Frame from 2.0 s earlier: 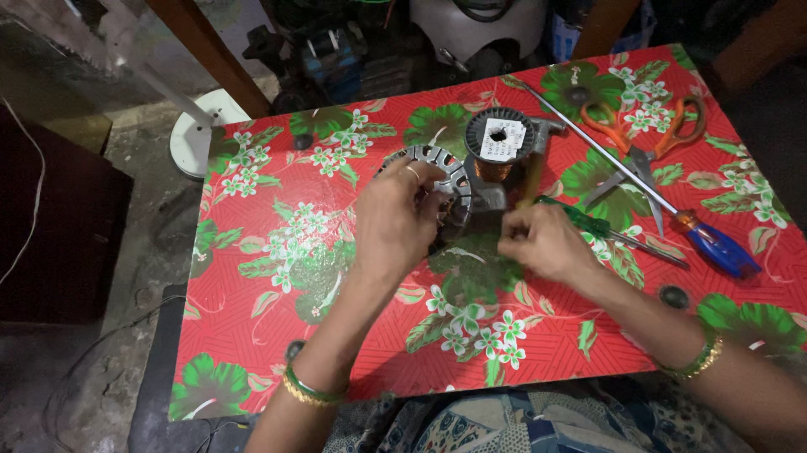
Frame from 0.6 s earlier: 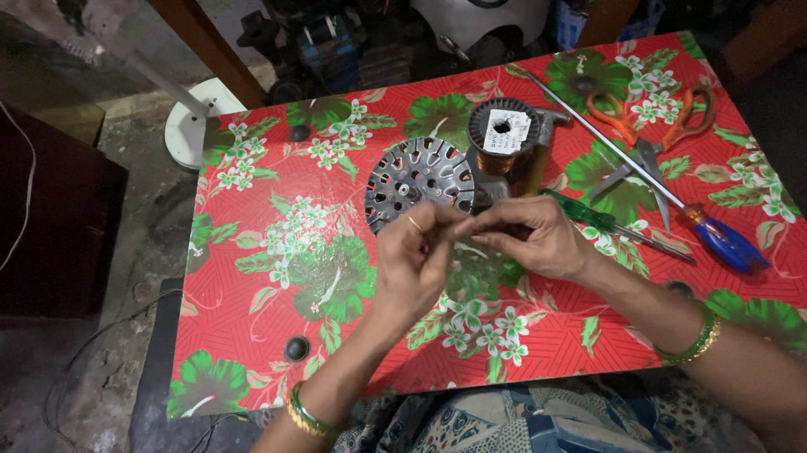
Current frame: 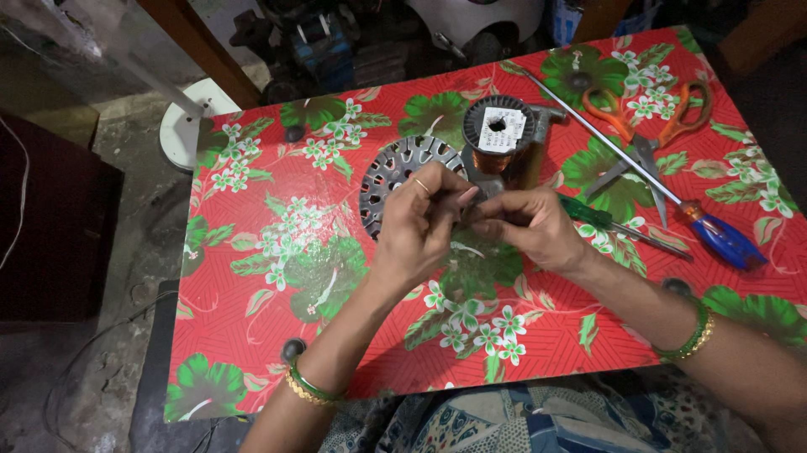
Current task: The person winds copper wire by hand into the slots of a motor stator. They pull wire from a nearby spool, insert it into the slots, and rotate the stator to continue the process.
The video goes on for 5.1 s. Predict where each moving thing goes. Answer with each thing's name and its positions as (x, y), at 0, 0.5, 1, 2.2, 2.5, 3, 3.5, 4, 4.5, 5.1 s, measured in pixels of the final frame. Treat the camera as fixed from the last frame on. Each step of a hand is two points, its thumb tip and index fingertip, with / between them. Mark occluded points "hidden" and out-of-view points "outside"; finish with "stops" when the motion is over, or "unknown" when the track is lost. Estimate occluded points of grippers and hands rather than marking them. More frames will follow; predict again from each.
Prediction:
thin copper wire strand: (465, 214) (465, 206) (478, 204) (462, 241) (465, 223) (472, 216) (463, 213) (480, 202) (549, 251) (473, 251)
left hand: (463, 195)/(459, 196) (430, 195)/(437, 187) (425, 186)/(431, 176) (482, 288)/(500, 265) (448, 224)/(457, 212) (465, 203)/(476, 188) (424, 191)/(436, 179) (433, 188)/(436, 176) (525, 283)/(534, 230) (490, 280)/(494, 271)
right hand: (481, 228)/(469, 216) (485, 214)/(484, 208) (505, 213)/(509, 215) (484, 250)/(470, 234) (480, 234)/(474, 219) (480, 233)/(471, 212) (484, 230)/(483, 223) (503, 199)/(503, 213) (562, 254)/(583, 256) (483, 251)/(469, 232)

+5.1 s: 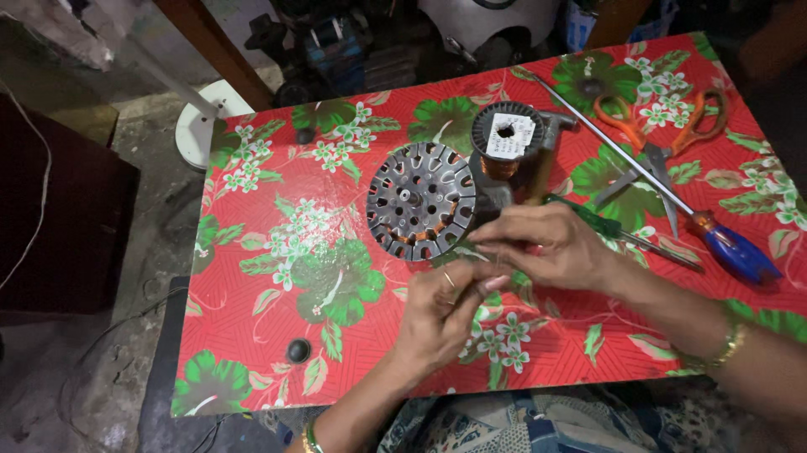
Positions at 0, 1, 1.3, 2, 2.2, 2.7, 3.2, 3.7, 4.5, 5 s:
thin copper wire strand: (479, 255) (467, 220) (472, 216) (470, 229) (467, 227) (491, 220) (529, 217) (476, 172) (488, 227) (500, 234)
left hand: (496, 285)/(500, 276) (459, 204)/(465, 204) (457, 205)/(464, 195) (464, 209)/(471, 200) (429, 196)/(442, 183) (445, 211)/(444, 198) (476, 255)/(449, 155) (486, 216)/(431, 145) (479, 219)/(470, 177) (486, 255)/(492, 241)
right hand: (490, 256)/(476, 237) (488, 252)/(476, 226) (488, 249)/(477, 226) (492, 261)/(471, 244) (495, 242)/(494, 233) (529, 227)/(557, 244) (575, 223)/(596, 224) (493, 184)/(485, 143) (508, 245)/(495, 230) (514, 232)/(502, 219)

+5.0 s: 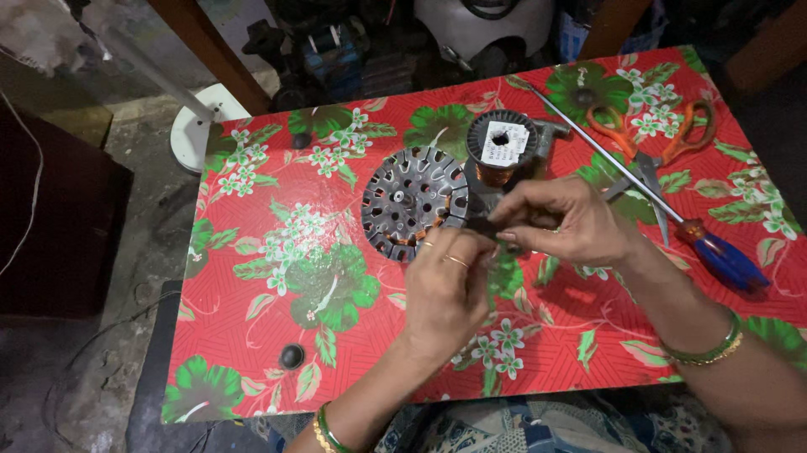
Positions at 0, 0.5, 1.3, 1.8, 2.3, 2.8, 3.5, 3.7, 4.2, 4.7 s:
thin copper wire strand: (494, 240) (486, 241) (505, 246) (474, 242) (464, 228) (465, 224) (518, 215) (550, 227) (505, 246) (478, 242)
left hand: (480, 261)/(487, 247) (482, 245)/(482, 244) (494, 270)/(504, 257) (465, 239)/(466, 237) (445, 210)/(439, 215) (428, 198)/(428, 192) (474, 217)/(461, 208) (515, 269)/(525, 209) (500, 273)/(505, 258) (467, 250)/(472, 242)
right hand: (509, 238)/(497, 225) (483, 253)/(474, 241) (518, 253)/(496, 213) (490, 251)/(477, 235) (486, 251)/(471, 235) (484, 237)/(474, 219) (557, 219)/(571, 224) (573, 234)/(582, 237) (509, 235)/(500, 227) (487, 245)/(479, 237)

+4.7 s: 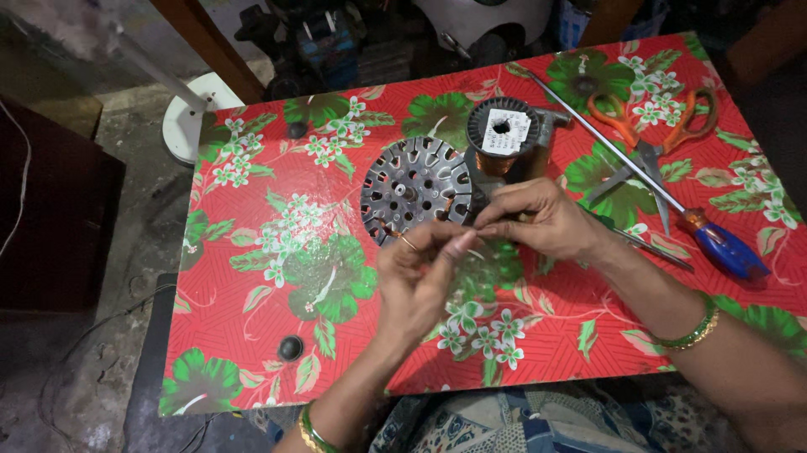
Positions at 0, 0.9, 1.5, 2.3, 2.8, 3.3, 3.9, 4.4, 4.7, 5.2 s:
thin copper wire strand: (477, 233) (458, 215) (481, 178) (474, 188) (501, 237) (513, 237) (473, 230) (470, 212) (467, 195) (483, 201)
left hand: (466, 241)/(471, 233) (421, 193)/(426, 185) (441, 198)/(434, 192) (434, 190)/(429, 177) (479, 256)/(496, 219) (481, 291)/(501, 256) (447, 239)/(452, 230) (449, 199)/(444, 199) (420, 192)/(420, 188) (433, 193)/(426, 182)
right hand: (486, 236)/(478, 228) (478, 227)/(465, 219) (551, 149)/(537, 174) (504, 191)/(503, 195) (505, 255)/(491, 241) (538, 198)/(527, 204) (492, 234)/(484, 236) (495, 213)/(497, 225) (507, 188)/(503, 198) (519, 195)/(522, 193)

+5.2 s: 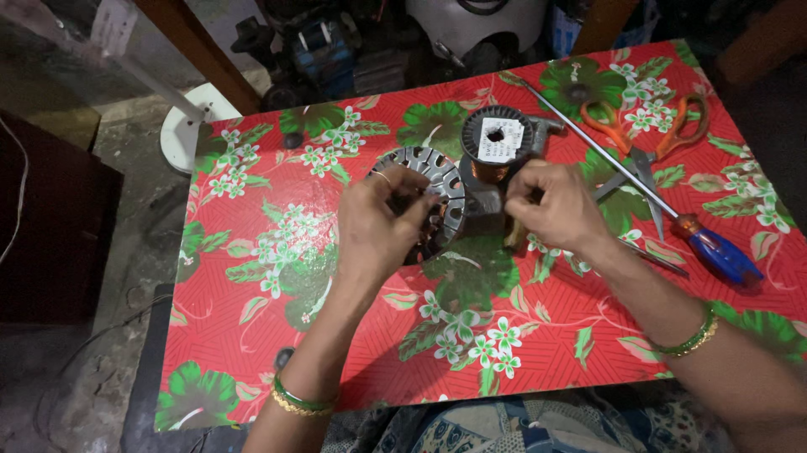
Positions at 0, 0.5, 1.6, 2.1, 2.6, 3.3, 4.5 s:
thin copper wire strand: (479, 208) (532, 207) (464, 233) (464, 215) (467, 217) (493, 185) (466, 191)
left hand: (429, 201)/(422, 190) (492, 244)/(502, 189) (447, 239)/(447, 238) (439, 202)/(433, 206) (452, 213)/(448, 217) (440, 206)/(439, 202) (438, 191)/(436, 188)
right hand: (515, 201)/(519, 199) (545, 210)/(555, 202) (483, 234)/(477, 233) (488, 217)/(482, 225) (487, 221)/(482, 229) (536, 175)/(541, 191) (495, 204)/(496, 197)

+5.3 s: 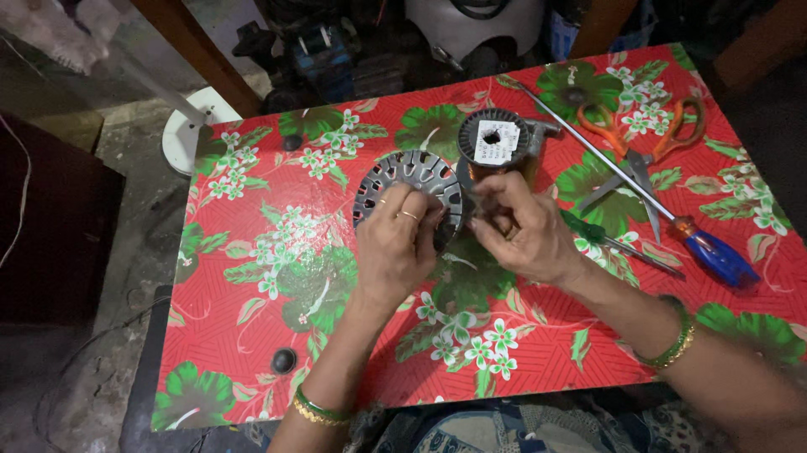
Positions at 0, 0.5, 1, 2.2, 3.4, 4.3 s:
thin copper wire strand: (456, 216) (458, 201) (465, 201) (468, 203) (470, 248) (429, 215)
left hand: (436, 210)/(431, 207) (436, 210)/(433, 204) (442, 210)/(438, 198) (431, 213)/(436, 203) (454, 262)/(456, 256) (403, 194)/(403, 195)
right hand: (475, 223)/(482, 200) (472, 200)/(478, 194) (482, 199)/(495, 197) (496, 208)/(482, 205) (489, 244)/(484, 239) (463, 231)/(447, 226)

